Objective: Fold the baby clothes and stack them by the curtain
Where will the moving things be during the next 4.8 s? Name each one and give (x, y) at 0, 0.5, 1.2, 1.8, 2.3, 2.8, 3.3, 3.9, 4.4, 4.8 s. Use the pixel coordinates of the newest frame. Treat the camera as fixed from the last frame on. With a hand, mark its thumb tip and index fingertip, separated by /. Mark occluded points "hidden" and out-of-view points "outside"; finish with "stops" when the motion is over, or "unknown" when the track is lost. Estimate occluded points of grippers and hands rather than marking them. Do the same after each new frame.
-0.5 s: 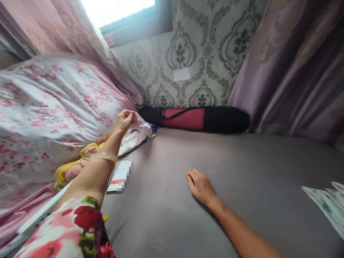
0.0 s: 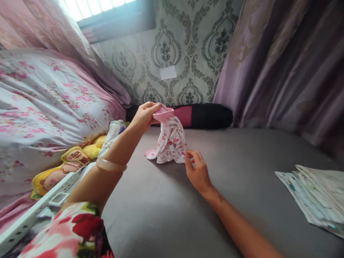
pink and white patterned baby shirt: (170, 138) (188, 148) (188, 152) (193, 156) (216, 178) (208, 149) (196, 167) (197, 168) (191, 167) (189, 140)
left hand: (163, 102)/(158, 107) (192, 127)/(189, 129) (187, 129)/(186, 131) (192, 132)/(192, 138) (201, 167)/(208, 166) (167, 141)/(172, 138) (176, 172)/(173, 176) (187, 172)/(187, 170) (177, 161)/(175, 162) (170, 118)/(169, 119)
right hand: (186, 159)/(183, 156) (206, 146)/(205, 140) (205, 144)/(204, 144) (207, 146)/(205, 143) (247, 156)/(235, 154) unknown

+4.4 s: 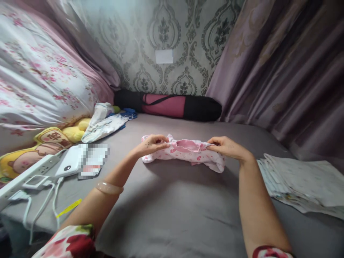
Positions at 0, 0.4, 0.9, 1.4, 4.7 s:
pink and white patterned baby shirt: (183, 152) (184, 126) (188, 122) (188, 103) (176, 193)
left hand: (170, 145)/(168, 147) (168, 102)/(166, 104) (171, 81)/(169, 85) (174, 69)/(171, 75) (158, 130)/(155, 133)
right hand: (208, 149)/(207, 148) (214, 113)/(212, 116) (218, 90)/(221, 92) (221, 79)/(221, 81) (203, 139)/(208, 144)

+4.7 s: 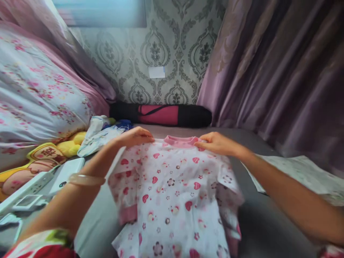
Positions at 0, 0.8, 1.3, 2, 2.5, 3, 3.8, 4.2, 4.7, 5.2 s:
pink and white patterned baby shirt: (175, 197) (172, 180) (171, 173) (171, 171) (175, 169) stops
left hand: (155, 138)/(152, 141) (160, 141)/(157, 144) (164, 139)/(162, 140) (167, 138)/(164, 139) (189, 145)/(191, 146) (196, 150)/(196, 145) (197, 151)/(197, 146) (197, 151)/(197, 145) (200, 153)/(197, 145) (200, 153)/(198, 146)
right hand: (196, 143)/(200, 148) (184, 144)/(188, 144) (183, 139)/(185, 140) (188, 135)/(189, 136) (208, 166)/(213, 168) (222, 151)/(220, 146) (235, 155)/(227, 149) (236, 144)/(235, 145) (239, 151)/(239, 149) unknown

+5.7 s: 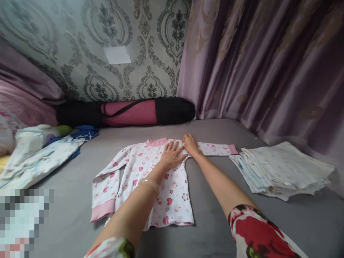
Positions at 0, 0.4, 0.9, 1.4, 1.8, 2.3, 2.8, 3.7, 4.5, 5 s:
left hand: (186, 156)/(184, 147) (186, 156)/(183, 146) (186, 156)/(183, 146) (179, 159)/(178, 148) (110, 167)/(106, 163) (104, 182)/(96, 185) (88, 167)/(91, 164) (73, 165)/(83, 160) (66, 156)/(67, 157) (75, 157)/(71, 154)
right hand: (185, 140)/(183, 139) (188, 147)/(186, 143) (210, 147)/(209, 143) (212, 145)/(211, 141) (188, 145)/(188, 140) (153, 149)/(157, 141) (128, 154)/(131, 147) (129, 157)/(130, 146) (129, 156)/(128, 147) (122, 154)/(126, 147)

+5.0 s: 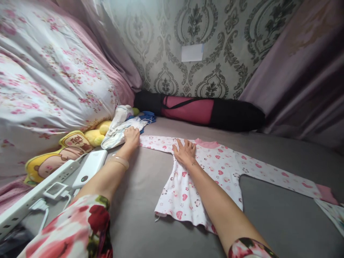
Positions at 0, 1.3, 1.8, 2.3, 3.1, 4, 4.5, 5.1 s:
pink and white patterned baby shirt: (201, 181) (197, 178) (201, 180) (202, 180) (205, 181) (203, 182) (207, 187) (206, 186)
right hand: (175, 145)/(177, 140) (174, 146)/(179, 139) (237, 167)/(230, 165) (242, 176)/(234, 174) (243, 173)/(236, 172) (215, 181)/(212, 168) (223, 205)/(216, 184) (246, 214)/(242, 201)

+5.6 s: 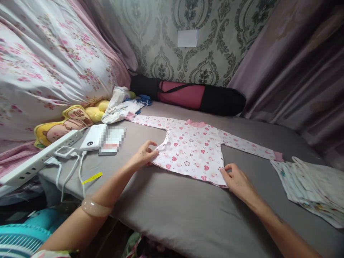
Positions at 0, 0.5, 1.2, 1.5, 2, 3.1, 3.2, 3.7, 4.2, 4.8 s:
left hand: (160, 152)/(157, 148) (155, 156)/(155, 152) (153, 161)/(156, 161) (153, 159)/(155, 161) (150, 162)/(152, 164) (147, 160)/(149, 160) (147, 160)/(148, 159) (174, 174)/(174, 171) (176, 166)/(173, 168) (148, 164)/(162, 163)
right hand: (222, 169)/(223, 172) (213, 162)/(211, 158) (176, 147)/(176, 152) (164, 129)/(165, 129) (164, 125)/(165, 126) (152, 161)/(155, 150) (150, 172)/(150, 160) (196, 182)/(195, 179) (204, 175)/(201, 178) (229, 185)/(218, 184)

